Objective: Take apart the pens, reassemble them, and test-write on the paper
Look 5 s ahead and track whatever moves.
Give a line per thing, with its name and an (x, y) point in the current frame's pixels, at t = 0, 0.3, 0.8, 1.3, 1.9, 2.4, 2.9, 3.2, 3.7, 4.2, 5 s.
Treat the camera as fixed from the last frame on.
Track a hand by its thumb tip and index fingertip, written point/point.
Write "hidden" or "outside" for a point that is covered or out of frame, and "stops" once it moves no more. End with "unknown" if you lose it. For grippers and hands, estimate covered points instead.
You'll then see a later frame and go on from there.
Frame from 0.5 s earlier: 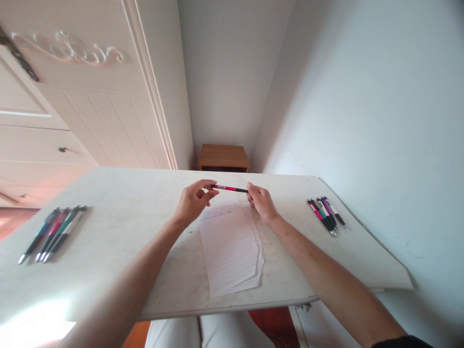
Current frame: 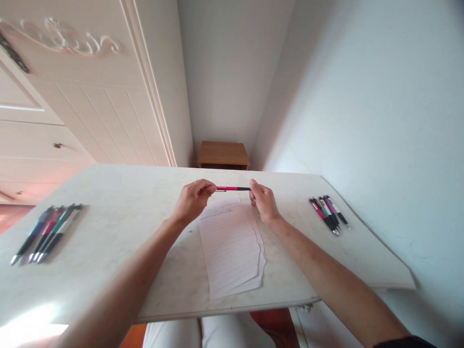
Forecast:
pink pen barrel: (225, 189) (224, 190) (221, 190) (227, 189) (226, 190) (226, 189) (226, 191) (227, 190) (222, 189) (212, 177) (216, 183)
black pen grip with ink refill: (244, 189) (243, 191) (241, 191) (244, 190) (243, 191) (245, 189) (244, 190) (245, 189) (240, 189) (227, 173) (231, 184)
left hand: (213, 188)/(215, 192) (212, 186)/(213, 194) (210, 179)/(205, 202) (218, 187)/(215, 196) (218, 188)/(217, 195) (223, 194)/(218, 182) (216, 186)/(215, 199) (220, 190)/(216, 191) (213, 183)/(210, 199) (202, 175)/(200, 188) (208, 181)/(206, 187)
right hand: (250, 179)/(254, 198) (250, 180)/(255, 199) (249, 182)/(253, 201) (252, 180)/(256, 199) (249, 180)/(252, 200) (251, 180)/(254, 198) (250, 181)/(252, 198) (250, 181)/(252, 197) (249, 181)/(251, 198) (250, 187)/(250, 186) (249, 193)/(245, 191)

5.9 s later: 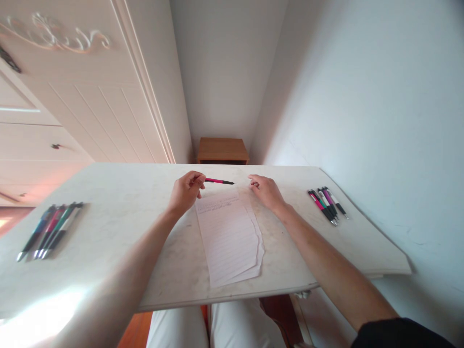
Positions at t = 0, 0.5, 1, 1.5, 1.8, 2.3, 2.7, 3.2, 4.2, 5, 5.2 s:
left hand: (205, 177)/(204, 182) (205, 177)/(204, 181) (207, 176)/(207, 179) (212, 176)/(210, 179) (215, 182)/(213, 177) (210, 184)/(211, 184) (209, 179)/(201, 198) (213, 181)/(209, 175) (203, 173)/(206, 190) (212, 182)/(208, 177) (210, 180)/(208, 187)
right hand: (253, 186)/(244, 178) (251, 186)/(245, 179) (242, 183)/(239, 179) (235, 187)/(232, 192) (234, 187)/(234, 197) (233, 190)/(233, 200) (233, 193)/(232, 202) (236, 187)/(235, 196) stops

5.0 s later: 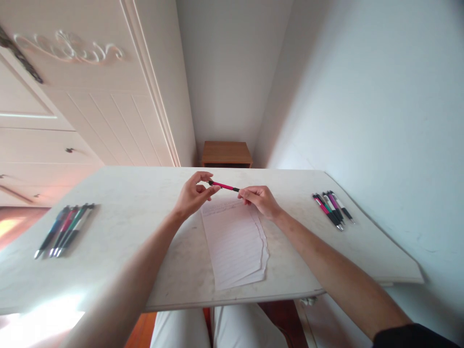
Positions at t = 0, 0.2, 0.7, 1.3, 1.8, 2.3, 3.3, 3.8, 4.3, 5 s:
left hand: (218, 185)/(213, 180) (215, 183)/(213, 190) (218, 185)/(216, 181) (213, 180)/(212, 190) (213, 180)/(208, 196) (217, 183)/(214, 176) (206, 173)/(205, 193) (210, 175)/(209, 194) (215, 180)/(216, 186) (211, 176)/(209, 192)

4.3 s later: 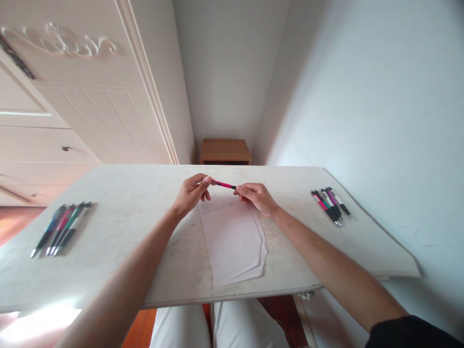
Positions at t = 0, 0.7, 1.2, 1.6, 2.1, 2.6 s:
pink pen barrel: (221, 184) (221, 182) (216, 182) (213, 180) (207, 176) (207, 185)
left hand: (212, 177)/(214, 183) (208, 173)/(207, 189) (208, 173)/(206, 189) (203, 170)/(204, 186) (198, 168)/(199, 175) (199, 174)/(201, 179)
right hand: (237, 187)/(235, 196) (240, 184)/(239, 195) (239, 184)/(238, 196) (240, 183)/(240, 195) (242, 181)/(240, 191) (244, 180)/(241, 190)

